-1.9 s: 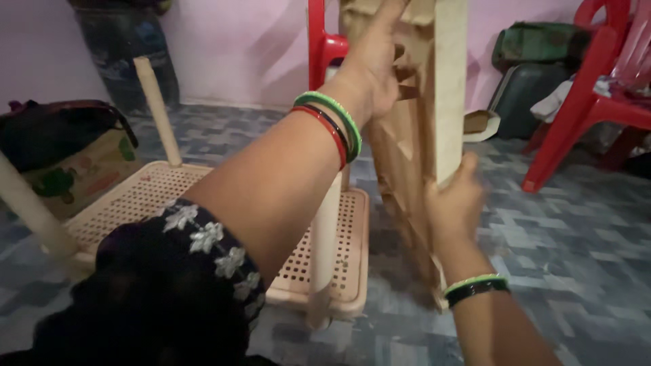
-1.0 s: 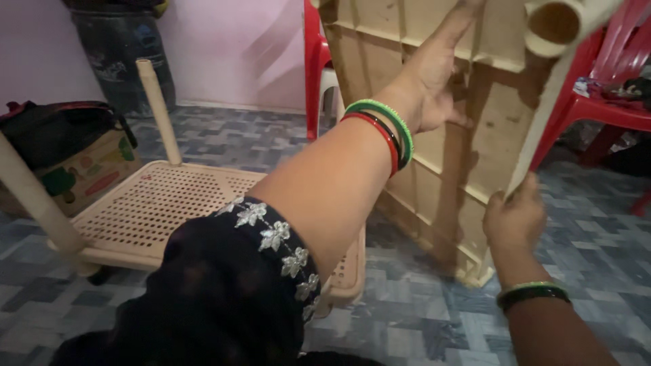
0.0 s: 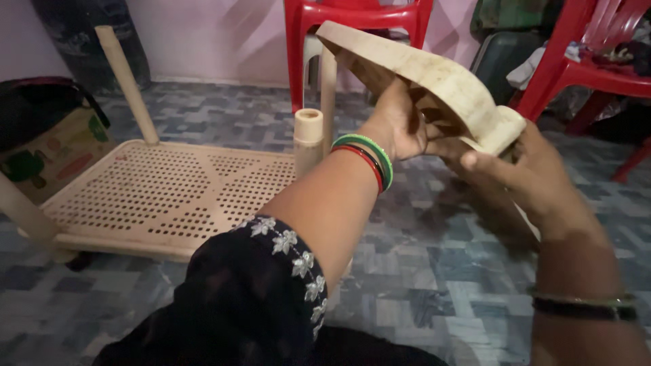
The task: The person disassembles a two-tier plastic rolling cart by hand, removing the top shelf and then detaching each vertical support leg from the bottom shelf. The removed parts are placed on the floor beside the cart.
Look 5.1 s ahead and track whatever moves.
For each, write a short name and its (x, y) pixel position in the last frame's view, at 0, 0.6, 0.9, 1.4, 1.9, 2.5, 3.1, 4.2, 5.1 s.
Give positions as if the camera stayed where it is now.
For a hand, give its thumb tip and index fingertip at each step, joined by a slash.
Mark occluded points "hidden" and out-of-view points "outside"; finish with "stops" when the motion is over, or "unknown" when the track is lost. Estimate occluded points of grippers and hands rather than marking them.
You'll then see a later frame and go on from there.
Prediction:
solid beige plastic shelf: (448, 107) (448, 158) (456, 187) (462, 206) (463, 207) (481, 225) (492, 243) stops
left hand: (409, 65)/(449, 84) (387, 145)/(399, 148) (411, 212)/(405, 213) (400, 246)/(394, 246) (402, 261)/(370, 240) (400, 273)/(369, 243) (392, 264)/(383, 242) (386, 183)/(399, 160) (304, 126)/(292, 88)
right hand: (467, 168)/(483, 121) (434, 204)/(449, 171) (438, 254)/(444, 224) (431, 284)/(433, 255) (423, 284)/(426, 259) (422, 293)/(426, 271) (396, 253)/(397, 244) (388, 174)/(391, 159) (321, 111)/(313, 100)

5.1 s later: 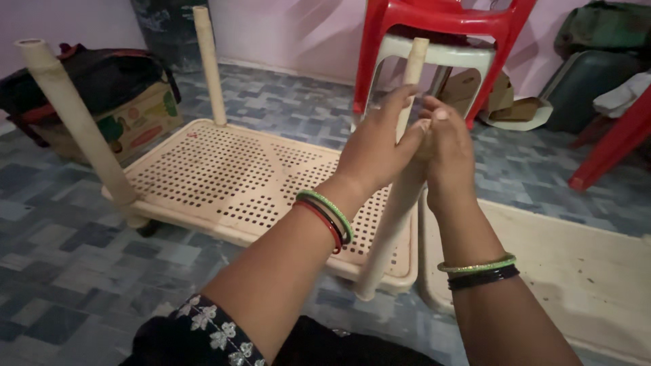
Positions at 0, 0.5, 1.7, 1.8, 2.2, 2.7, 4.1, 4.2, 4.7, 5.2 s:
beige plastic support leg: (398, 213) (398, 213) (394, 198) stops
left hand: (422, 127)/(415, 86) (426, 173)/(416, 150) (356, 248)/(356, 227) (355, 252)/(355, 228) (350, 248)/(357, 232) (343, 260)/(358, 229) (347, 262)/(358, 229) (349, 262)/(358, 230) (364, 238)/(357, 235) (368, 226)/(359, 234)
right hand: (441, 113)/(426, 100) (387, 214)/(400, 182) (382, 189)/(395, 178) (375, 192)/(398, 183) (376, 211)/(385, 203) (381, 218)/(384, 199) (378, 189)/(402, 177) (378, 192)/(399, 179) (388, 208)/(387, 186) (381, 187)/(415, 176)

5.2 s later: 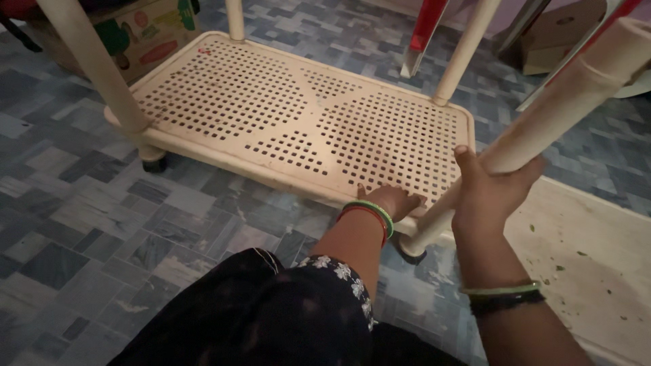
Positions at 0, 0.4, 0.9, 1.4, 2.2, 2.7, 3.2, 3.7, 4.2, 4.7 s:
left hand: (423, 197)/(406, 204) (412, 213)/(411, 208) (419, 202)/(406, 205) (432, 153)/(432, 163) (416, 183)/(396, 197) (418, 182)/(395, 197) (422, 186)/(392, 193) (423, 187)/(390, 194) (422, 190)/(387, 195) (421, 193)/(386, 192)
right hand: (463, 152)/(518, 144) (472, 178)/(483, 145) (460, 166)/(507, 146) (459, 166)/(477, 149) (482, 132)/(517, 127) (505, 142)/(518, 116) (484, 132)/(515, 112) (505, 158)/(501, 121) (444, 156)/(492, 154) (459, 191)/(456, 167)

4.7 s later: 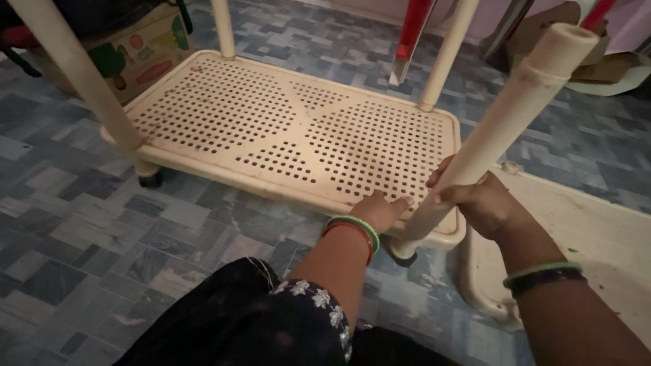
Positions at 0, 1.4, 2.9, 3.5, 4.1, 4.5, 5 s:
left hand: (409, 200)/(377, 200) (411, 205)/(382, 204) (408, 205)/(384, 205) (409, 205)/(381, 205) (408, 212)/(386, 206) (463, 207)/(470, 159) (489, 182)/(491, 157)
right hand: (443, 197)/(439, 173) (443, 195)/(441, 164) (432, 189)/(465, 170) (442, 192)/(443, 170) (427, 168)/(466, 160) (454, 179)/(455, 158) (423, 234)/(425, 221)

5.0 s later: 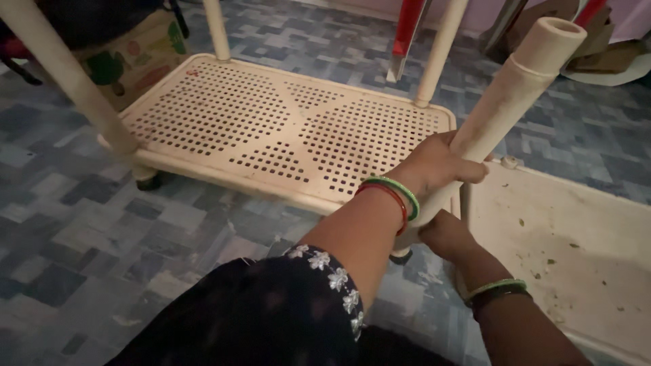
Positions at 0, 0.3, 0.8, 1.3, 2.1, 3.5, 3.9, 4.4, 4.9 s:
left hand: (480, 175)/(483, 151) (484, 169)/(473, 139) (485, 171)/(471, 137) (481, 166)/(475, 140) (482, 169)/(483, 140) (508, 144)/(469, 134) (474, 172)/(478, 149) (494, 161)/(454, 144) (480, 167)/(477, 141)
right hand: (421, 230)/(423, 217) (412, 239)/(417, 224) (416, 234)/(422, 221) (419, 237)/(421, 224) (421, 240)/(422, 225) (411, 236)/(418, 222) (417, 243)/(418, 222) (413, 233)/(414, 219) (412, 238)/(416, 217)

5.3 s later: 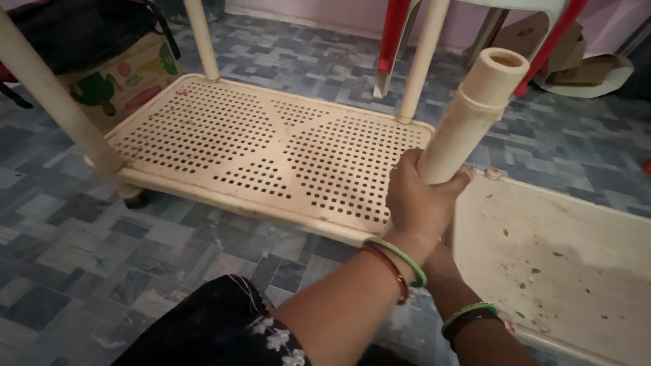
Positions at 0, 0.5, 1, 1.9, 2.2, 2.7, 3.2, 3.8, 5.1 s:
beige plastic support leg: (434, 179) (433, 177) (435, 176) (436, 176) (441, 173) (444, 71) (410, 114) (441, 120) (533, 186)
left hand: (472, 175)/(436, 161) (452, 185)/(443, 163) (458, 186)/(423, 144) (457, 190)/(453, 156) (462, 185)/(451, 162) (500, 44)/(434, 36) (454, 111)/(410, 99) (469, 142)/(440, 122) (532, 234)/(513, 206)
right hand: (398, 251)/(401, 234) (399, 252)/(400, 240) (401, 246)/(406, 240) (400, 252)/(401, 238) (400, 250)/(402, 239) (399, 249)/(402, 239) (409, 222)/(412, 197) (423, 208)/(439, 183) (527, 225)/(526, 213)

